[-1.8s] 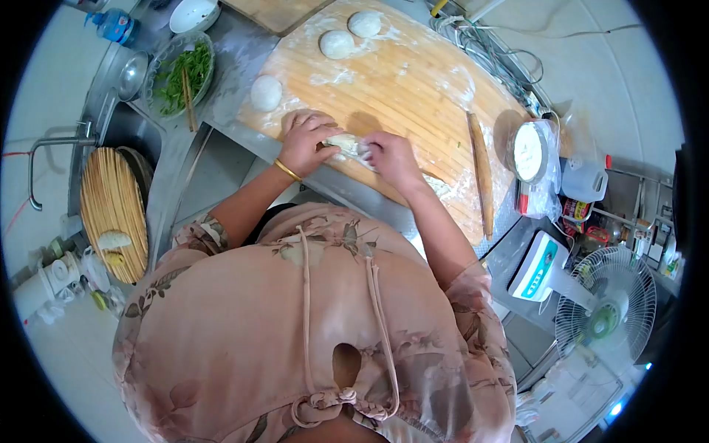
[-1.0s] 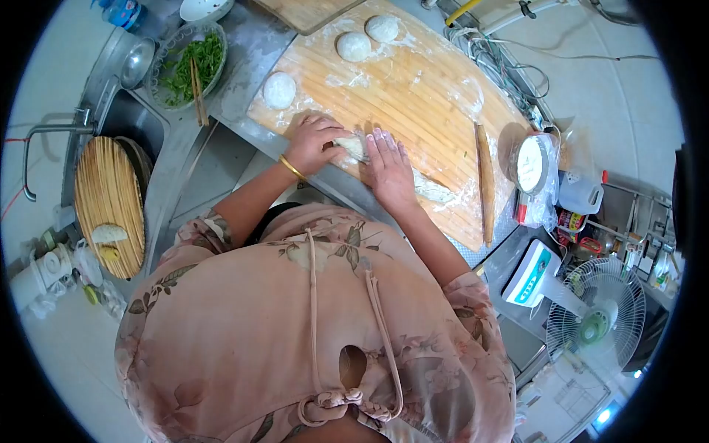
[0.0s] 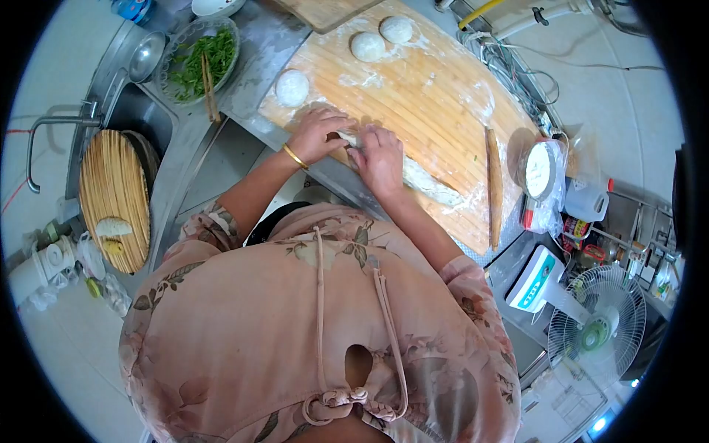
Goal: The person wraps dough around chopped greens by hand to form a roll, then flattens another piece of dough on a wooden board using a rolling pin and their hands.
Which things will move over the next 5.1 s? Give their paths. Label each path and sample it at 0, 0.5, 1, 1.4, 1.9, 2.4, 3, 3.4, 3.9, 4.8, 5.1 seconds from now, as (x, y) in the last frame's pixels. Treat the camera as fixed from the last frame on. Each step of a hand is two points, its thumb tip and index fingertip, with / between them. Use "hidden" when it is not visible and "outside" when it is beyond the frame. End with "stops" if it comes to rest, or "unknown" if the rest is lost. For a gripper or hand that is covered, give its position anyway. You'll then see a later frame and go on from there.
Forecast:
long dough roll filled with greens: (403, 167) (398, 163) (395, 162) (408, 171) (408, 171) (407, 169) (397, 172) (392, 170) (434, 186) (419, 171) (419, 171)
left hand: (343, 142)/(349, 124) (336, 139)/(342, 125) (359, 159)/(380, 130) (382, 172)/(403, 149) (411, 183)/(428, 159) (392, 167)/(405, 128) (369, 176)/(382, 142) (353, 168)/(360, 148) (402, 176)/(415, 161) (372, 169)/(382, 143) (359, 156)/(359, 135)
right hand: (354, 152)/(361, 130) (349, 151)/(351, 144) (418, 188)/(435, 164) (432, 196)/(448, 175) (430, 194)/(444, 173) (430, 192)/(446, 170) (422, 207)/(438, 182) (424, 206)/(434, 184) (456, 218)/(468, 201) (528, 160)/(530, 154) (471, 148)/(464, 138)

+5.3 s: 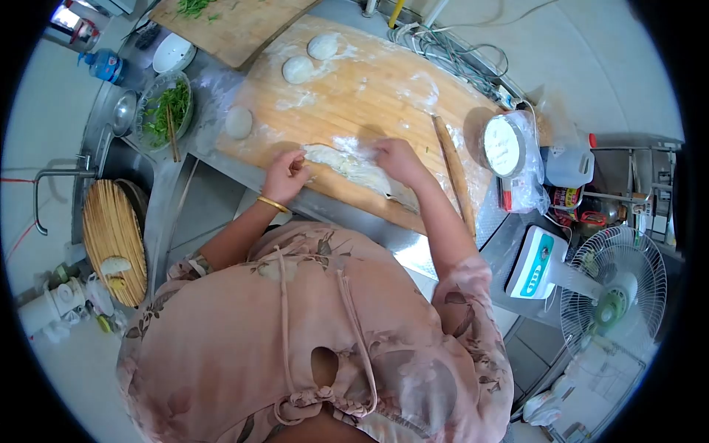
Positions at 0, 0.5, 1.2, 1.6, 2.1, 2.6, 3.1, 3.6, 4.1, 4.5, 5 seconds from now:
long dough roll filled with greens: (362, 173) (366, 173) (364, 172) (364, 145) (359, 140) (366, 138) (370, 140) (376, 146) stops
left hand: (307, 169)/(303, 155) (305, 165)/(303, 154) (327, 170)/(337, 145) (330, 136)/(334, 120) (315, 130)/(314, 137) (369, 168)/(372, 156) (385, 157)/(384, 152) (393, 161)/(399, 143) (404, 173)/(415, 151) (375, 156)/(383, 131) (345, 143)/(353, 126)
right hand: (383, 151)/(370, 144) (318, 177)/(318, 152) (391, 207)/(401, 181) (392, 171)/(400, 149) (391, 174)/(401, 148) (389, 168)/(391, 157) (402, 171)/(408, 162) (414, 174)/(423, 166) (415, 186)/(422, 177) stops

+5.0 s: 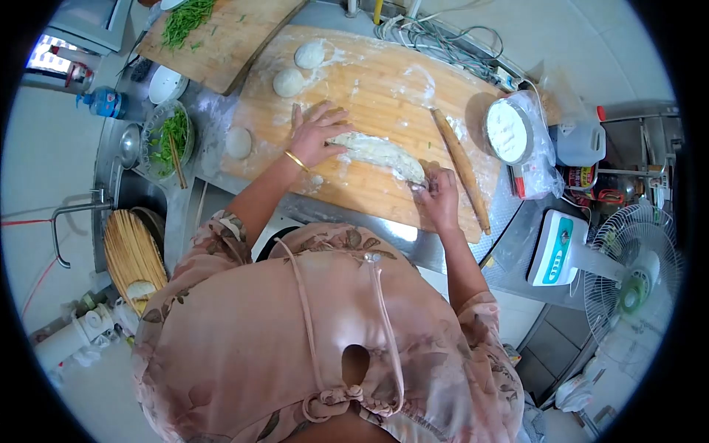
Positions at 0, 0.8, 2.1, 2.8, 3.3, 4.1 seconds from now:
long dough roll filled with greens: (374, 150) (355, 154) (343, 161) (352, 162) (356, 158) (365, 122)
left hand: (344, 150)/(350, 132) (323, 162)/(328, 141) (312, 170)/(315, 134) (321, 173)/(332, 136) (331, 169)/(347, 139) (348, 136)/(356, 106)
right hand: (420, 187)/(429, 172) (385, 187)/(392, 166) (374, 194)/(384, 158) (384, 192)/(391, 163) (374, 179)/(379, 149) (381, 142)/(383, 110)

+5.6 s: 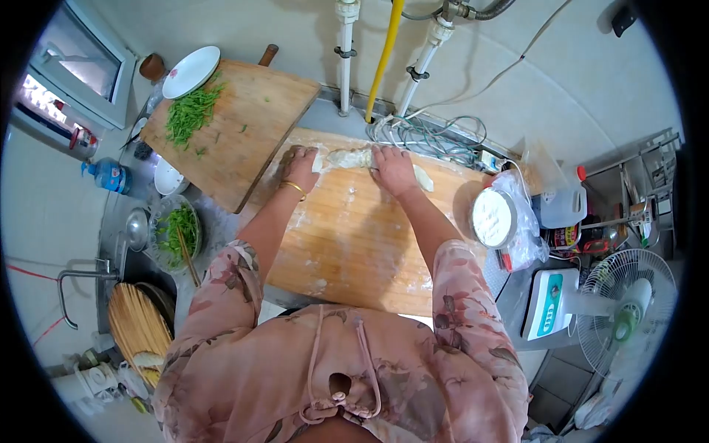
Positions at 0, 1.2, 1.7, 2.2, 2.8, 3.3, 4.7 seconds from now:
long dough roll filled with greens: (366, 158) (386, 163) stops
round piece of white dough: (314, 161) (359, 257) (328, 246) (283, 242) (289, 248) (289, 249) (382, 277)
wooden rolling pin: hidden (450, 254) (454, 263) (454, 263) (454, 263) (454, 263) (390, 282)
left hand: (316, 177)/(314, 149) (328, 279)/(323, 251) (331, 257)/(336, 236) (288, 253)/(287, 231) (296, 257)/(294, 233) (295, 257)/(294, 234) (350, 253)/(339, 224)
right hand: (372, 173)/(375, 144) (453, 273)/(468, 257) (382, 289)/(410, 262) (365, 284)/(376, 252) (487, 209)/(489, 198) (410, 282)/(427, 263) (404, 294)/(403, 276)

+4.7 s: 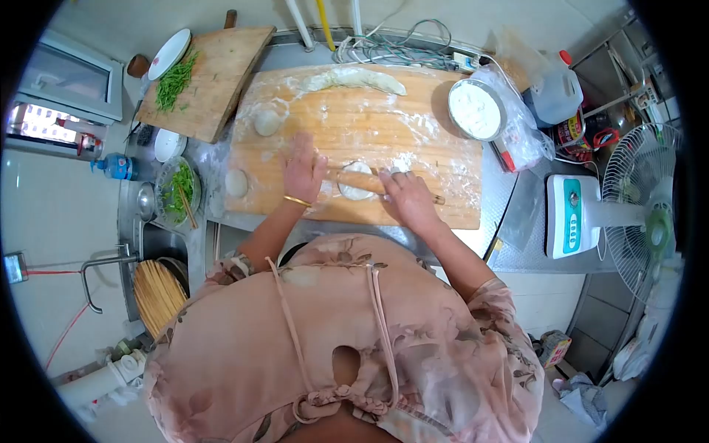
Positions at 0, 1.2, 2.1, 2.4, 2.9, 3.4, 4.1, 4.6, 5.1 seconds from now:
round piece of white dough: (357, 181) (357, 181) (357, 181) (357, 181) (357, 181) (357, 181) (346, 158) (354, 175) (354, 175)
wooden rolling pin: (371, 184) (367, 183) (377, 172) (366, 162) (366, 170) (375, 174) (419, 149) (365, 175) (369, 182)
left hand: (325, 161)/(310, 136) (344, 160)/(343, 135) (341, 180)/(339, 158) (336, 143)/(322, 122) (337, 157)/(325, 137) (355, 151)/(347, 124) (331, 146)/(328, 143) (338, 171)/(330, 144) (347, 177)/(347, 150)
right hand: (389, 197)/(383, 175) (390, 196)/(395, 167) (412, 198)/(415, 174) (392, 161)/(395, 134) (395, 164)/(405, 132) (403, 196)/(402, 168) (429, 190)/(440, 174) (393, 190)/(390, 167) (389, 213)/(395, 181)

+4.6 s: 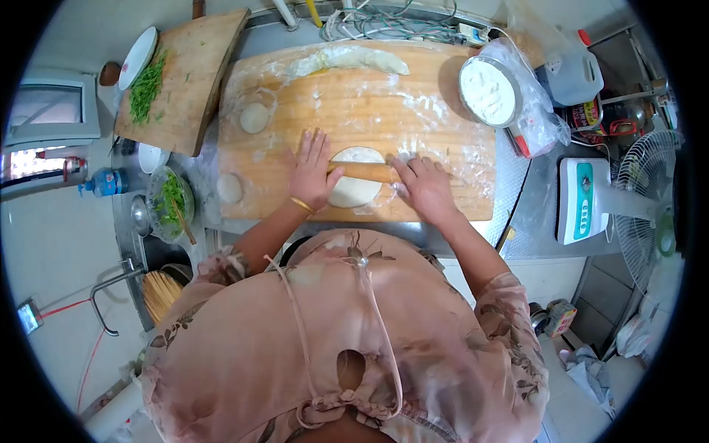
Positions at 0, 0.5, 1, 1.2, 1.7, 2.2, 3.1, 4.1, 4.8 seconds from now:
round piece of white dough: (354, 176) (354, 176) (360, 164) (360, 169) (363, 173) (363, 173) (346, 154) (351, 166) (353, 165)
wooden rolling pin: (369, 172) (374, 180) (402, 149) (414, 122) (382, 184) (393, 182) (415, 153) (392, 161) (449, 145)
left hand: (338, 168)/(326, 138) (349, 174)/(347, 143) (351, 128)/(337, 116) (346, 157)/(332, 148) (348, 161)/(337, 130) (369, 148)/(372, 118) (322, 157)/(320, 151) (367, 119)/(363, 91) (334, 160)/(325, 148)
right hand: (401, 186)/(397, 161) (399, 213)/(404, 178) (432, 179)/(437, 158) (435, 179)/(444, 160) (421, 208)/(421, 183) (424, 217)/(432, 188) (440, 195)/(446, 179) (424, 193)/(427, 163) (453, 173)/(460, 153)

